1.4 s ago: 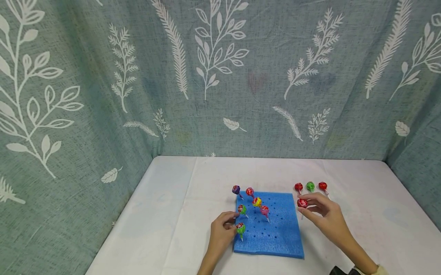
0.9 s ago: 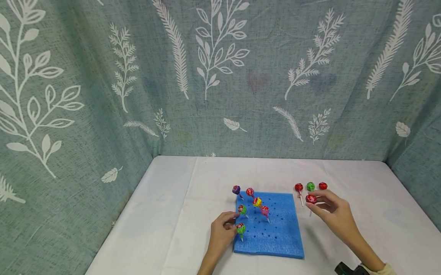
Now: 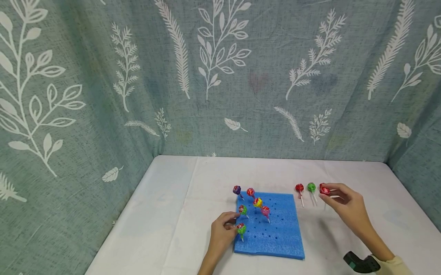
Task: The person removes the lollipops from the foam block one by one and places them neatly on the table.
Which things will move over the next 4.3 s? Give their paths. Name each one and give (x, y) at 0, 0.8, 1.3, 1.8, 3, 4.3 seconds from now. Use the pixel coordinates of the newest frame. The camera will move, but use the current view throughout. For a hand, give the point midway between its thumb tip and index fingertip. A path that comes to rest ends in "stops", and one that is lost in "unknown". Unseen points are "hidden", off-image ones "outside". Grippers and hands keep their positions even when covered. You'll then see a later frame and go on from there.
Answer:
red lollipop: (325, 190) (333, 184) (336, 182) (338, 181) (336, 184) (335, 184)
right hand: (312, 190) (321, 183) (324, 181) stops

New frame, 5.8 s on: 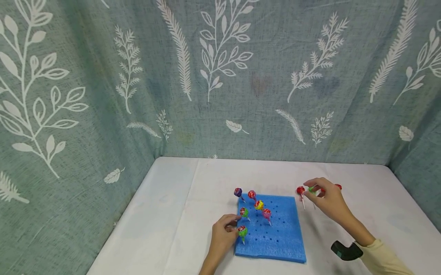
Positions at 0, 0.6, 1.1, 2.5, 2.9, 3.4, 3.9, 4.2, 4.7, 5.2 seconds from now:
pink lollipop: (267, 214) (267, 214) (267, 214) (267, 214) (267, 214) (268, 214) (272, 209) (275, 207) (283, 205) (290, 204)
right hand: (295, 189) (285, 195) (276, 201) (256, 212) (256, 214) (257, 213) (261, 209) (264, 206) (271, 204) (278, 203)

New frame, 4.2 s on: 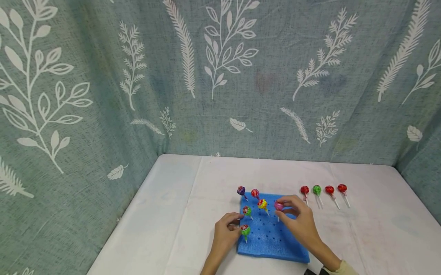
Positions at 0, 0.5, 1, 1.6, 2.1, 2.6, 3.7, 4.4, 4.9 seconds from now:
pink lollipop: (278, 206) (287, 205) (294, 204) (303, 204) (313, 202) (325, 199) (342, 193) (352, 191) (357, 190)
right hand: (268, 205) (275, 203) (282, 202) (292, 202) (302, 201) (313, 199) (330, 193) (339, 188) (345, 187)

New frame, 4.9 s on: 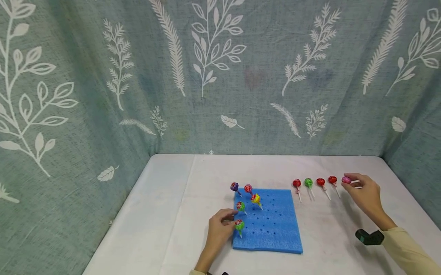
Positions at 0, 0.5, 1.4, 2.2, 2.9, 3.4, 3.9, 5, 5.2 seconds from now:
right hand: (335, 178) (336, 179) (334, 179) (338, 179) (329, 173) (315, 174) (303, 178) (283, 184) (280, 185)

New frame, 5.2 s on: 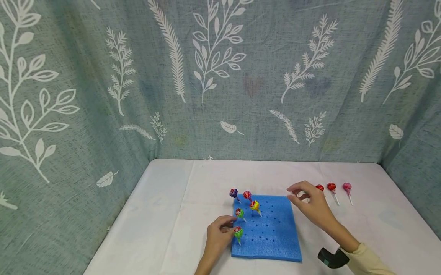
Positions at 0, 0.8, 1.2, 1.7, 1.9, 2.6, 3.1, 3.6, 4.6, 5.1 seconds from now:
yellow lollipop: (254, 205) (254, 205) (254, 205) (254, 205) (254, 206) (255, 206) (258, 203) (266, 199) (281, 199) (288, 199)
right hand: (279, 192) (266, 196) (260, 199) (251, 203) (247, 204) (244, 207) (248, 203) (255, 198) (271, 197) (277, 197)

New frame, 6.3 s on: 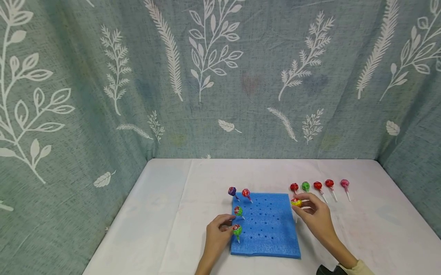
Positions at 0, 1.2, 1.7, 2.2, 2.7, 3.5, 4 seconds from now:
yellow lollipop: (296, 202) (299, 209) (299, 214) stops
right hand: (285, 199) (287, 206) (289, 212) (289, 215) (289, 215) (291, 211) (288, 206)

